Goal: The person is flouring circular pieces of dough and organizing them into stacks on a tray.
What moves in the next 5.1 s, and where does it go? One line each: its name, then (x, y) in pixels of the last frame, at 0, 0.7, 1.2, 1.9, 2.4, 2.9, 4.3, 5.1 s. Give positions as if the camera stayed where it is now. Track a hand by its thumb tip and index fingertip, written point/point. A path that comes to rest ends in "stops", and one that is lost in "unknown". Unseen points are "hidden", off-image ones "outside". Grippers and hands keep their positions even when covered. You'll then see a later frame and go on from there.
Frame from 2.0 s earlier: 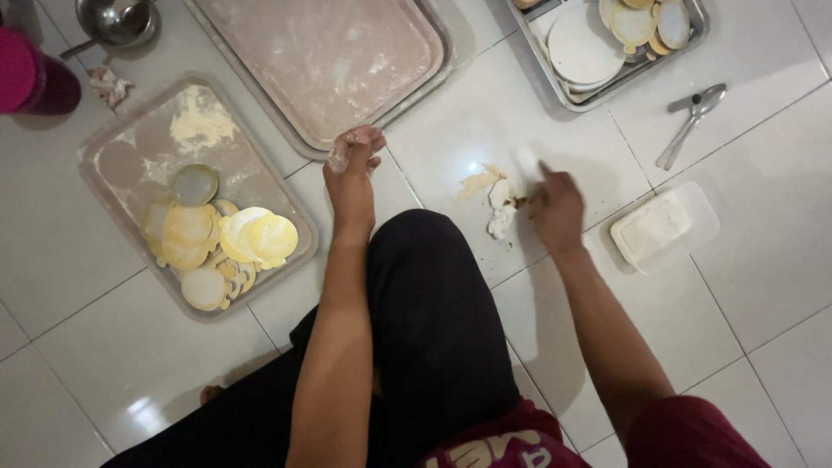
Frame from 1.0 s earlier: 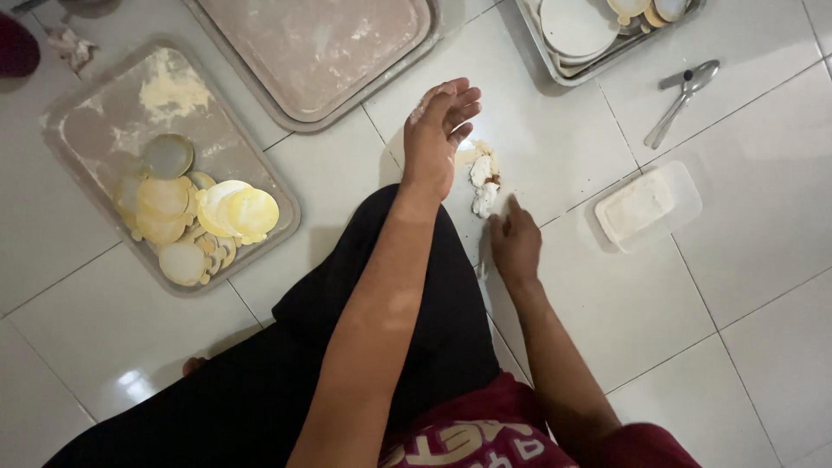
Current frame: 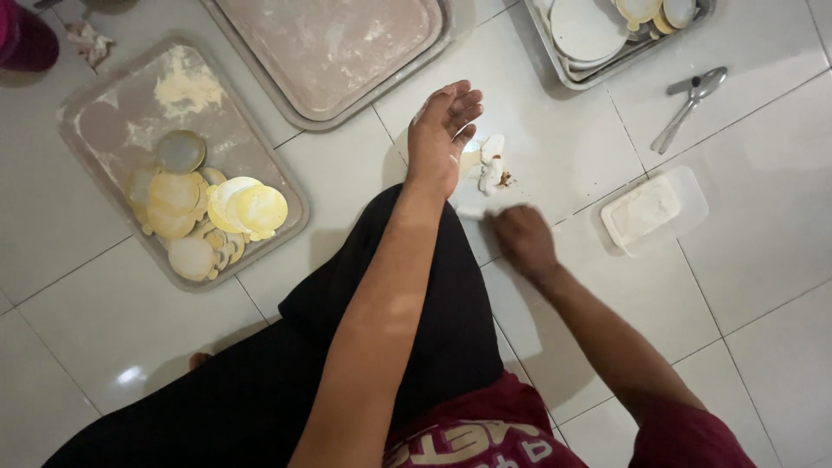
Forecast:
white plastic scraper: (473, 213) (505, 147) (505, 136) (599, 174) (697, 210) (574, 190) (531, 156) (502, 192)
white dough scraps: (491, 164) (510, 154) (519, 140) (604, 191) (690, 210) stops
clump of yellowish dough crumbs: (471, 161) (471, 161) (471, 161) (471, 161) (471, 161) (471, 161) (471, 161) (490, 156)
left hand: (446, 96)/(465, 85) (489, 103)/(490, 93) (495, 103)/(493, 95) (502, 105)/(501, 99) (500, 107)/(499, 101) (495, 109)/(492, 106) (471, 163)/(465, 137) (478, 136)/(483, 132)
right hand: (493, 225)/(487, 211) (492, 175)/(515, 133) (502, 155)/(512, 134) (589, 176)/(599, 188) (660, 211)/(672, 216) (580, 210)/(586, 191) (534, 180)/(539, 159) (509, 175)/(515, 157)

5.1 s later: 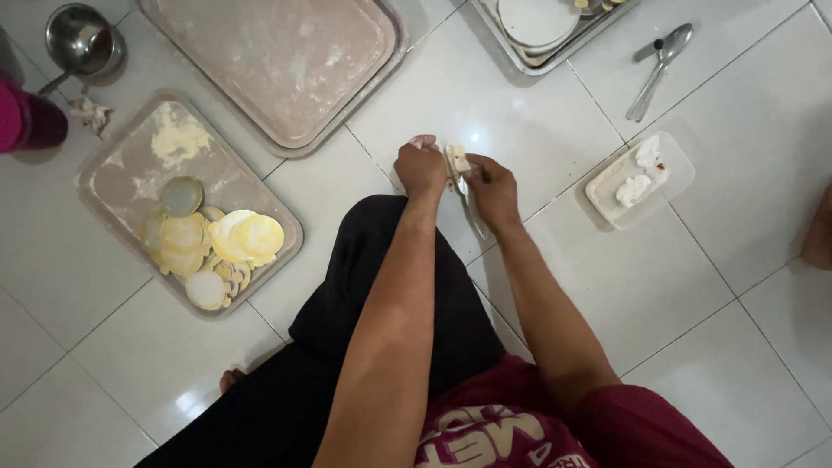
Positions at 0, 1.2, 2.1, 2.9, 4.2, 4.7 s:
white plastic scraper: (465, 195) (486, 249) (442, 214) hidden (459, 253) hidden
clump of yellowish dough crumbs: (458, 160) (614, 184) stops
left hand: (428, 149)/(433, 143) (412, 166)/(411, 158) (425, 165)/(430, 170) (406, 158)/(418, 153) (372, 120)/(390, 114) (370, 125)/(381, 120)
right hand: (467, 177)/(469, 159) (498, 222)/(507, 213) (448, 182)/(448, 171) (659, 197)/(658, 185) (465, 268)/(463, 255) (440, 247)/(435, 240)

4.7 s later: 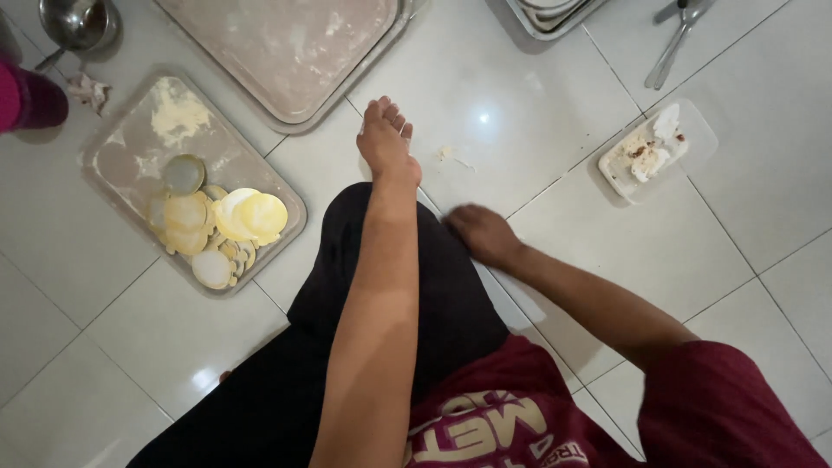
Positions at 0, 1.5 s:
left hand: (374, 102)/(387, 95) (443, 112)/(448, 150)
right hand: (453, 229)/(447, 223) (462, 170)/(469, 147)

